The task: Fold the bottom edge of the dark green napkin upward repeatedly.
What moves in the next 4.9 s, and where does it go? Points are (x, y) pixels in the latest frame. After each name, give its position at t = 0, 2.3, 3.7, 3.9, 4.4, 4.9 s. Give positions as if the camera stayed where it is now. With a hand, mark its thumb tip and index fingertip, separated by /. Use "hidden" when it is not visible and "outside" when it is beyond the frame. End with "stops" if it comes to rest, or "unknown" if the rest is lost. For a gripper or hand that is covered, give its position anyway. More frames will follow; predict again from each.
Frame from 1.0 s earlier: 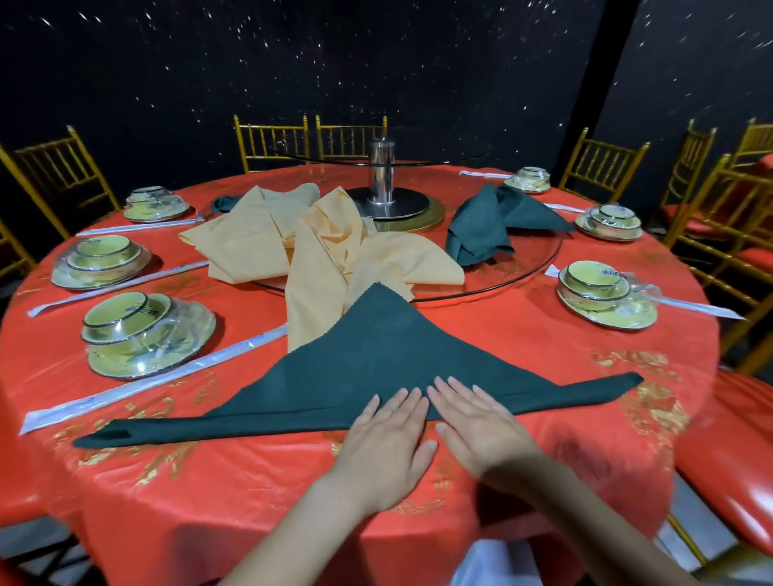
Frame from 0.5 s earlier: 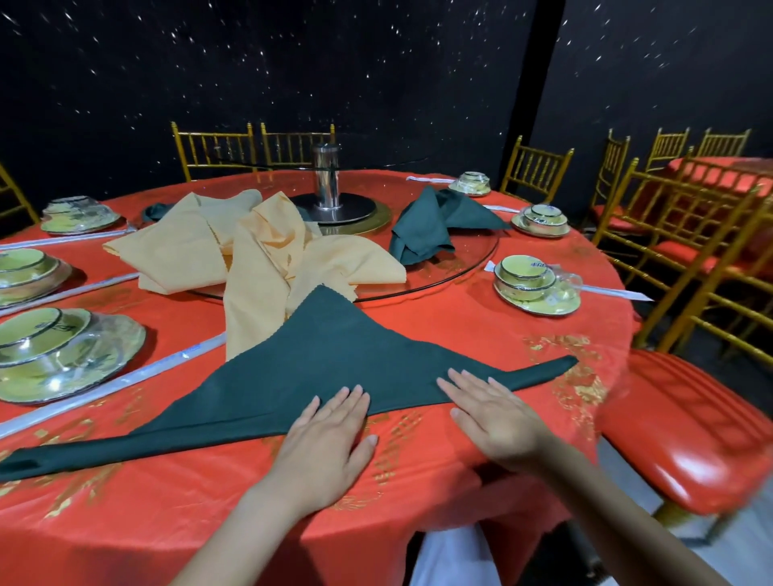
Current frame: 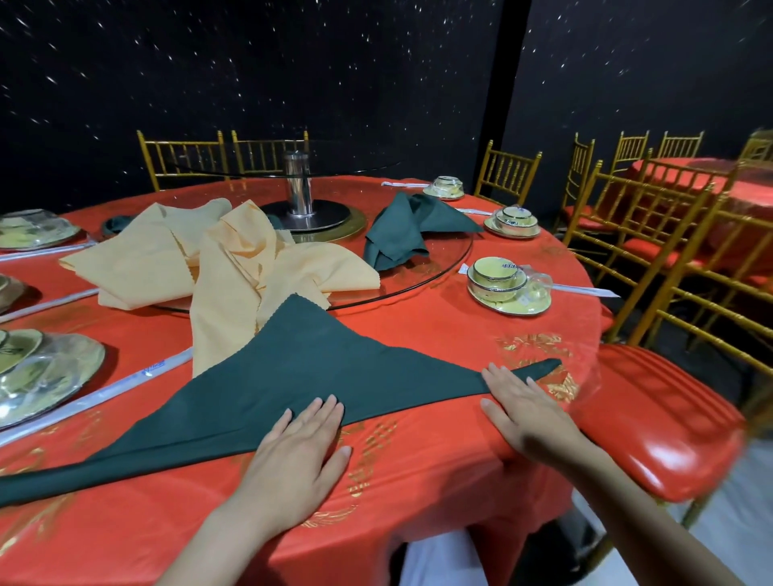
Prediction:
dark green cloth napkin: (302, 377) (269, 393) (289, 392) (294, 390) stops
left hand: (340, 455)/(343, 389) (152, 485)/(159, 469) (352, 437)/(342, 431) (351, 445)/(340, 450) (347, 456)/(347, 393) (352, 453)/(347, 393)
right hand: (483, 397)/(484, 362) (336, 435)/(344, 371) (376, 432)/(368, 383) (416, 430)/(405, 377) (483, 394)/(496, 366) (435, 381)/(468, 339)

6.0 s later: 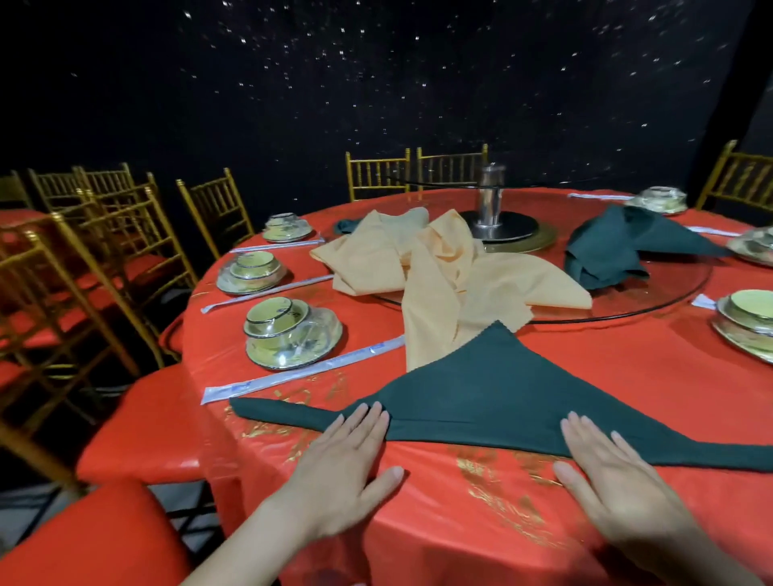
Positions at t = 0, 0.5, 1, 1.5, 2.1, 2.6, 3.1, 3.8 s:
dark green cloth napkin: (493, 401) (478, 400) (498, 398) (492, 410) (498, 408) (497, 403) (509, 411) (507, 408)
left hand: (396, 471)/(388, 397) (312, 450)/(316, 391) (407, 433)/(403, 436) (400, 411)/(404, 400) (424, 438)/(422, 438) (545, 472)/(528, 443) (604, 483)/(564, 435) (606, 502)/(580, 419)
right hand: (583, 476)/(556, 408) (580, 478)/(556, 407) (558, 443)/(555, 414) (565, 429)/(567, 421) (577, 448)/(567, 439) (583, 462)/(569, 452) (719, 487)/(658, 420) (679, 461)/(650, 390)

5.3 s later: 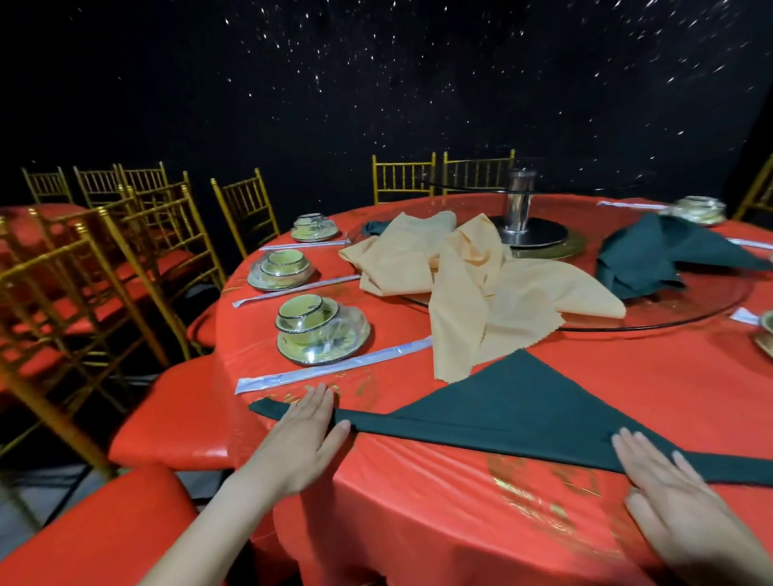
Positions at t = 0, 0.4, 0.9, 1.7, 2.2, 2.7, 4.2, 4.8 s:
dark green cloth napkin: (510, 416) (524, 419) (521, 422) (529, 410) (530, 410) (533, 413) (511, 411) (525, 416)
left hand: (345, 421)/(330, 378) (450, 440)/(448, 433) (441, 413)/(447, 400) (571, 467)/(545, 461) (593, 482)/(564, 414) (600, 490)/(571, 415) (404, 399)/(419, 388) (474, 448)/(495, 431)
right hand: (636, 503)/(619, 471) (620, 464)/(608, 420) (612, 436)/(612, 438) (682, 480)/(644, 416) outside (688, 460)/(681, 402) (566, 418)/(573, 423) (690, 463)/(670, 446)

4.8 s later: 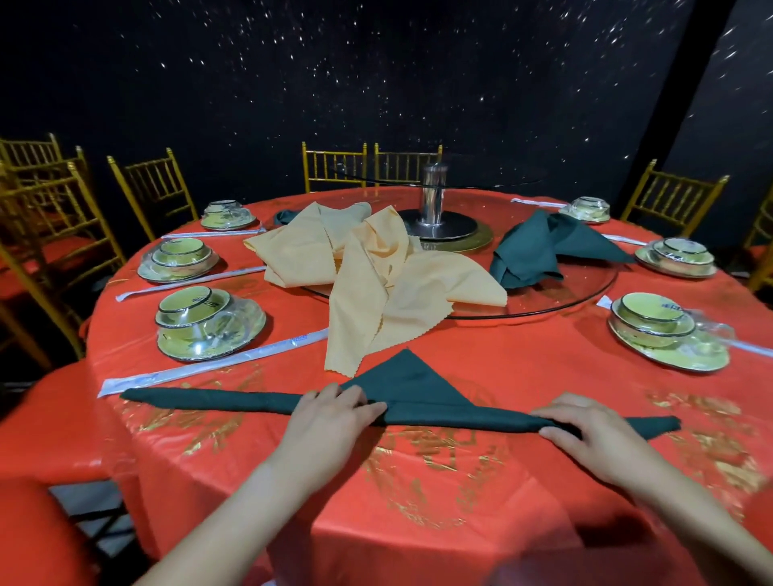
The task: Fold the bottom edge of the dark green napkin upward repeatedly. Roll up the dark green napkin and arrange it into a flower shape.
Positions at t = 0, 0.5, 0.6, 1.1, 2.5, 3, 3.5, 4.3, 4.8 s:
dark green cloth napkin: (405, 401) (357, 399) (356, 391) (358, 398) (371, 402) (384, 407) (379, 406) (389, 412) (391, 410)
left hand: (353, 436)/(377, 418) (316, 422)/(328, 399) (380, 447)/(381, 407) (581, 503)/(549, 464) (568, 495)/(553, 460) (587, 509)/(577, 493) (562, 494)/(563, 486) (575, 503)/(549, 489) (568, 504)/(540, 492)
right hand: (540, 434)/(526, 420) (568, 467)/(543, 430) (571, 464)/(543, 432) (606, 449)/(597, 433) (572, 445)/(566, 442) (586, 474)/(581, 473) (571, 474)/(557, 469) (557, 485)/(556, 482) (549, 475)/(544, 481)

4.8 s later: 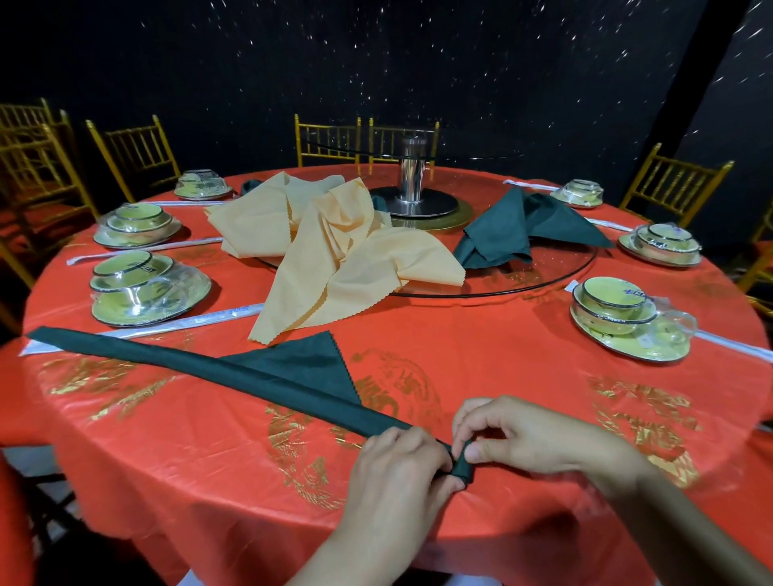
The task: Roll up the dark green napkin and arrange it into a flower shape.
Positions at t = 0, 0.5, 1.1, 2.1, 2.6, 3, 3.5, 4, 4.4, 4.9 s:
dark green cloth napkin: (300, 383) (296, 383) (297, 384) (293, 380) (315, 399) (307, 392) (308, 392) (289, 387) (298, 411) (288, 415)
left hand: (471, 489)/(449, 476) (457, 481)/(435, 465) (425, 474)/(399, 449) (388, 433)/(369, 428) (409, 488)/(386, 475) (376, 463)/(352, 430) (351, 445)/(342, 447) (344, 455)/(315, 421) (318, 463)/(296, 462) (317, 474)/(293, 434)
right hand: (461, 459)/(451, 464) (452, 466)/(433, 445) (412, 439)/(413, 433) (391, 434)/(380, 418) (404, 462)/(378, 452) (358, 437)/(358, 426) (370, 439)/(348, 425) (316, 403)/(312, 398) (317, 459)/(298, 426) (305, 418)/(289, 421)

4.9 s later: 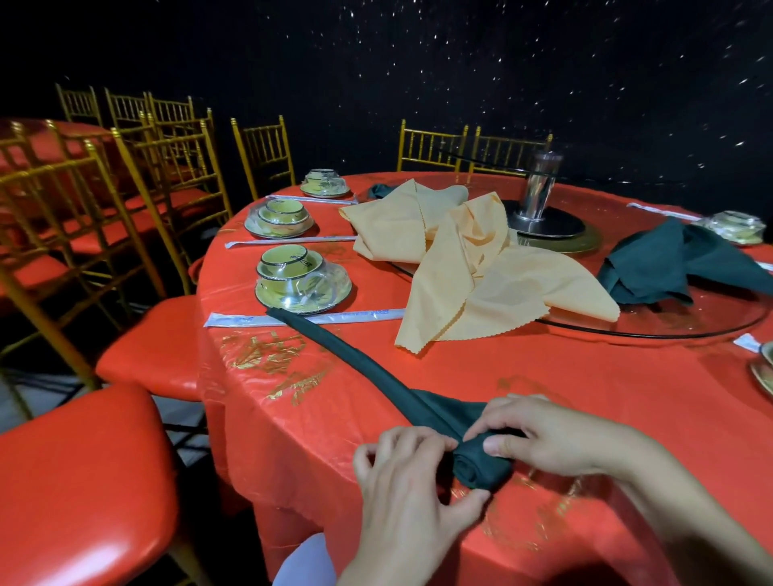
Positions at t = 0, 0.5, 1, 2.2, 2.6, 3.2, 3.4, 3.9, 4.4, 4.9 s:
dark green cloth napkin: (459, 435) (480, 452) (468, 438) (415, 415) (395, 385) (379, 354) (372, 350) (356, 327) (349, 316) (358, 321)
left hand: (501, 507)/(468, 457) (494, 494)/(467, 444) (490, 478)/(461, 412) (432, 450)/(397, 384) (397, 399)/(380, 368) (381, 366)/(364, 337) (383, 367)/(358, 324) (361, 337)/(333, 301) (352, 325)/(335, 297) (349, 337)/(347, 315)
right hand: (475, 442)/(452, 440) (500, 486)/(490, 452) (473, 427)/(451, 409) (418, 395)/(404, 392) (397, 371)/(391, 365) (376, 351)/(369, 337) (369, 331)/(360, 328) (359, 310)/(348, 305) (357, 321)/(345, 302) (358, 334)/(347, 300)

